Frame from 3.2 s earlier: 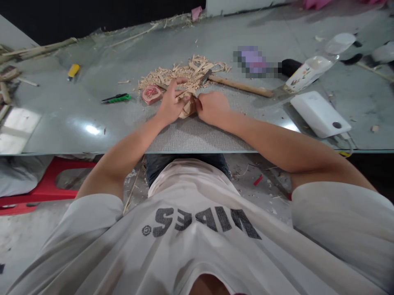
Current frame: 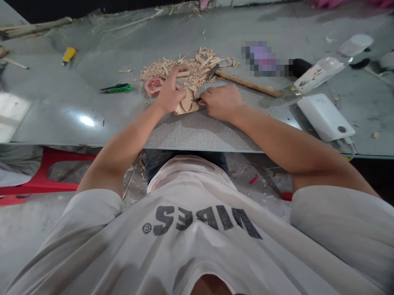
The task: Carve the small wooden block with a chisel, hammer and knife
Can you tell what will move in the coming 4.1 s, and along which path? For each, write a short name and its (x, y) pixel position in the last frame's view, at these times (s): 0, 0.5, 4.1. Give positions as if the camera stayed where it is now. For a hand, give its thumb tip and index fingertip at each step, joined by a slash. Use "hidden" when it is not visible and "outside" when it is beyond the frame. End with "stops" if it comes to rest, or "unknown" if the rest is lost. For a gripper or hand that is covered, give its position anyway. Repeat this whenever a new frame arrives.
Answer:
small metal chisel: (198, 100) (223, 74) (203, 87)
left hand: (191, 86)/(190, 72) (194, 91)/(193, 64) unknown
right hand: (199, 103)/(200, 104) (221, 68)/(216, 82) (206, 91)/(204, 92)

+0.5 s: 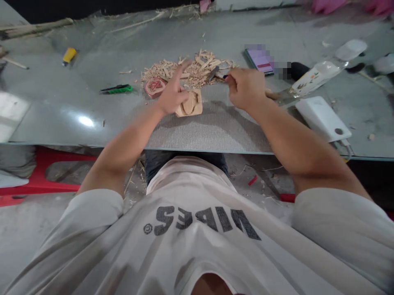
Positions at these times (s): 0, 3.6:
small metal chisel: (223, 76) (203, 89)
right hand: (221, 70)/(216, 84) (206, 92)/(203, 93)

